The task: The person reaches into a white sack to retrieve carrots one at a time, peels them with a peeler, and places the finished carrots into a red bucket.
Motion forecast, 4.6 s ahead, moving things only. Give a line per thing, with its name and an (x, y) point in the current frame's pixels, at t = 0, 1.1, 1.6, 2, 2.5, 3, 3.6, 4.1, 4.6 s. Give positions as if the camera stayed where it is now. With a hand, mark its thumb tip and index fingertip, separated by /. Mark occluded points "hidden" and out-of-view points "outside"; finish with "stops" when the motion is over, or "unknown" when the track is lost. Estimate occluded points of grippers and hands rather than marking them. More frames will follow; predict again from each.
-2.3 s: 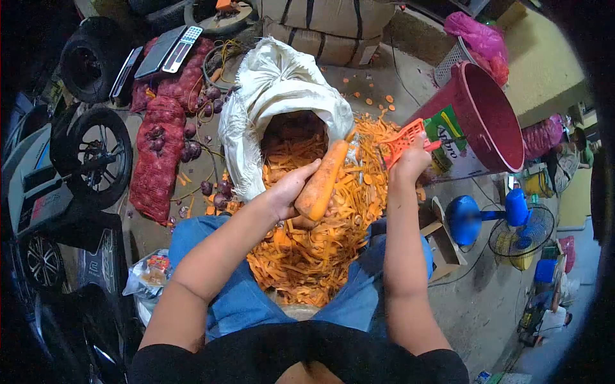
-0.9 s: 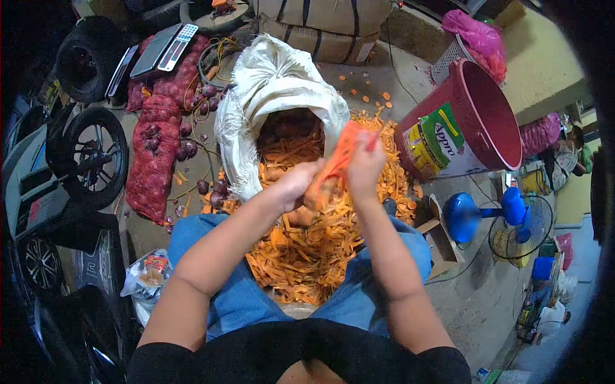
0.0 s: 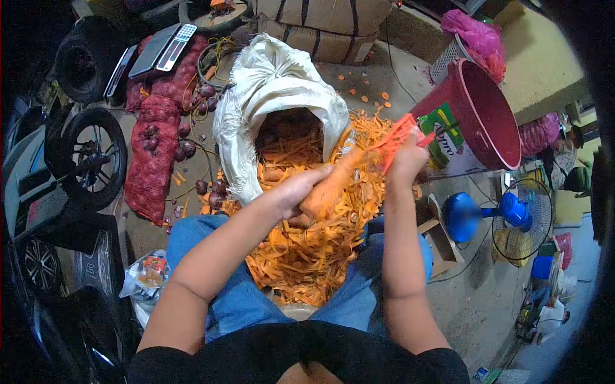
large tapered carrot: (331, 186) (331, 193) (334, 192) (333, 198) (322, 189) (323, 190) (320, 192) (323, 179) (328, 184)
orange plastic peeler: (394, 140) (402, 141) (392, 139) (404, 137) (335, 165) (335, 162) (326, 163) (361, 147) (390, 139)
red-handled knife: (430, 136) (439, 139) (424, 134) (444, 139) (378, 133) (379, 131) (366, 133) (402, 131) (428, 135)
left hand: (328, 167)/(339, 181) (331, 170)/(342, 183) (330, 171)/(345, 185) (330, 177)/(346, 188) (323, 156)/(340, 163) (323, 153)/(341, 163) (314, 154)/(331, 161) (324, 163)/(335, 173) (327, 168)/(338, 182)
right hand: (413, 128)/(405, 131) (423, 132)/(417, 135) (412, 126)/(406, 133) (424, 128)/(415, 130) (355, 134)/(347, 139) (358, 132)/(350, 141) (345, 134)/(339, 141) (379, 125)/(369, 129) (408, 127)/(398, 130)

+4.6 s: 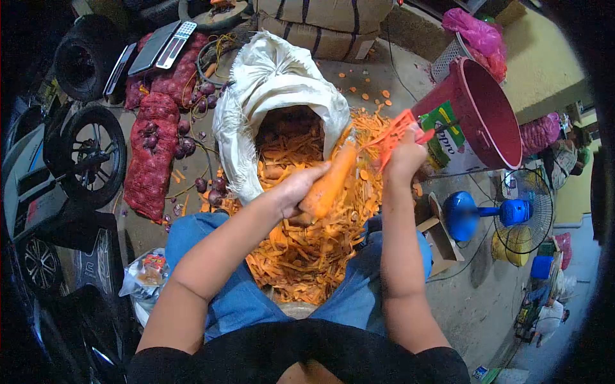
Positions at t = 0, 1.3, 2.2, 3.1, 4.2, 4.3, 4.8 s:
large tapered carrot: (329, 182) (318, 173) (332, 193) (303, 162) (318, 174) (317, 168) (319, 173)
orange plastic peeler: (392, 137) (338, 155) (386, 138) (367, 137) (373, 131) (342, 146) (379, 132)
red-handled knife: (430, 133) (387, 136) (420, 130) (406, 120) (423, 120) (392, 127) (425, 121)
left hand: (328, 166)/(340, 180) (321, 153)/(335, 167) (332, 169)/(346, 185) (299, 145)/(315, 156) (316, 156)/(331, 170) (317, 152)/(335, 162) (316, 156)/(330, 171)
right hand: (410, 125)/(400, 128) (366, 130)/(359, 134) (404, 121)/(398, 128) (389, 114)/(382, 119) (397, 112)/(386, 118) (366, 121)/(359, 127) (399, 116)/(390, 118)

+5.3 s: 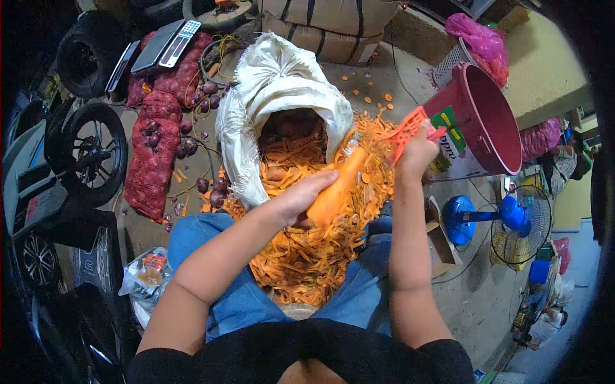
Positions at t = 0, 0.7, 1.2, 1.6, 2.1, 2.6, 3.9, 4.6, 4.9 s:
large tapered carrot: (336, 188) (326, 176) (332, 184) (333, 195) (326, 199) (319, 179) (318, 171) (315, 164) (321, 169)
orange plastic peeler: (404, 133) (371, 143) (399, 135) (368, 145) (333, 169) (336, 166) (351, 184) (340, 186) (339, 196)
red-handled knife: (443, 131) (420, 130) (438, 134) (410, 127) (374, 142) (385, 142) (353, 153) (339, 156) (343, 149)
left hand: (336, 172)/(346, 184) (325, 159)/(340, 173) (327, 166)/(341, 180) (333, 172)/(345, 189) (325, 159)/(341, 172) (322, 158)/(340, 170) (328, 191)/(323, 169) (328, 175)/(319, 160) (337, 191)/(338, 171)
right hand: (422, 123)/(414, 125) (395, 124)/(387, 126) (421, 122)/(412, 123) (393, 123)/(387, 129) (355, 139)/(349, 144) (367, 137)/(360, 140) (357, 164)/(365, 162) (346, 170)/(347, 167) (337, 174)/(338, 174)

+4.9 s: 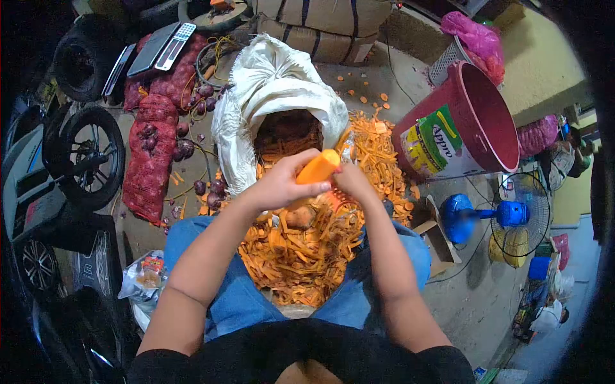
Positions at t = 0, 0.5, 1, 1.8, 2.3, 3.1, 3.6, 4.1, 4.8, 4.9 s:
large tapered carrot: (315, 170) (319, 163) (311, 151) (326, 170) (308, 169) (320, 164) (327, 179) (332, 189) (319, 180) (319, 188)
orange plastic peeler: (335, 197) (331, 185) (329, 184) (336, 196) (342, 171) (367, 152) (359, 150) (351, 158) (420, 168) (429, 168)
red-handled knife: (337, 149) (343, 138) (331, 145) (349, 145) (358, 145) (397, 135) (399, 130) (387, 138) (460, 160) (469, 165)
left hand: (331, 192)/(332, 172) (320, 176)/(320, 155) (311, 168)/(307, 148) (332, 202)/(334, 180) (320, 165)/(323, 164) (286, 146)/(308, 150) (317, 171)/(334, 183) (327, 170)/(339, 188) (315, 197)/(309, 178) (313, 202)/(309, 186)
right hand: (332, 175)/(334, 174) (329, 150)/(317, 148) (333, 161)/(336, 156) (335, 172)/(337, 173) (351, 151)/(350, 153) (380, 132)/(372, 135) (381, 128)/(369, 134) (375, 133)/(371, 141) (444, 151)/(437, 150) (452, 154)/(443, 153)

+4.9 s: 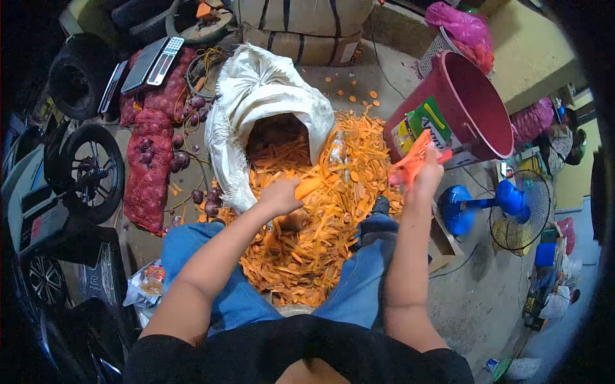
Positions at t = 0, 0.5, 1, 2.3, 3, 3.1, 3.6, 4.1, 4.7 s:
large tapered carrot: (305, 188) (473, 96) hidden hidden hidden hidden hidden hidden hidden
orange plastic peeler: (410, 160) (473, 173) (458, 160) (407, 152) (379, 147) (365, 146) (311, 162) (393, 134) (355, 138)
red-handled knife: (452, 153) (495, 192) (478, 170) (436, 134) (417, 133) (405, 130) (354, 134) (428, 134) (390, 124)
carrot with dark blemishes: hidden hidden hidden hidden (299, 151) (300, 155) (298, 198) (316, 198) (312, 194)
left hand: (300, 203)/(295, 187) (470, 103)/(457, 84) (271, 155)/(262, 158) (288, 121)/(284, 120) (295, 141)/(306, 154) (294, 144)/(310, 158) (293, 165)/(314, 176) (306, 178)/(325, 194) (305, 175)/(323, 188)
right hand: (433, 144)/(424, 143) (489, 172)/(481, 162) (474, 155)/(465, 150) (420, 129)/(414, 134) (399, 127)/(393, 131) (389, 125)/(382, 129) (335, 134)/(330, 140) (406, 126)/(400, 129) (378, 119)/(374, 128)

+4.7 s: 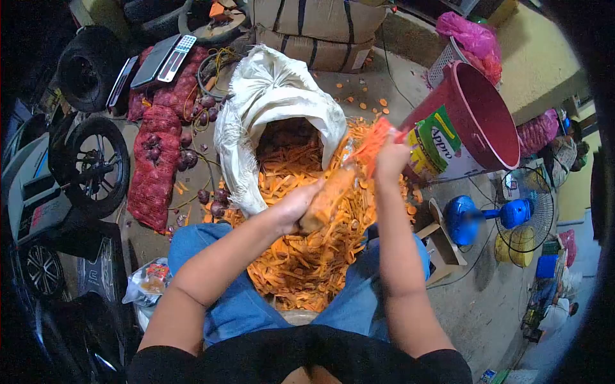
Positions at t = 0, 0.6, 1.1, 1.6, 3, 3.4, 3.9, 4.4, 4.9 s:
orange plastic peeler: (371, 145) (398, 142) (393, 139) (394, 139) (347, 154) (340, 157) (397, 142) (385, 139) (321, 166)
red-handled knife: (406, 132) (429, 138) (423, 136) (424, 135) (389, 136) (380, 138) (428, 139) (413, 134) (361, 136)
carrot with dark blemishes: (328, 199) (335, 205) (330, 198) (334, 203) (319, 180) (315, 174) (328, 201) (333, 209) (313, 194)
left hand: (321, 179)/(338, 193) (326, 183)/(338, 198) (323, 180)/(336, 198) (328, 180)/(340, 197) (316, 163)/(332, 174) (311, 159)/(330, 165) (327, 181)/(339, 195) (329, 187)/(341, 198) (309, 160)/(326, 164)
right hand: (394, 126)/(389, 135) (416, 132)/(409, 139) (408, 128)/(402, 137) (414, 130)/(412, 135) (371, 131)/(366, 137) (359, 136)/(353, 141) (408, 130)/(401, 135) (402, 126)/(398, 131) (341, 136)/(336, 143)

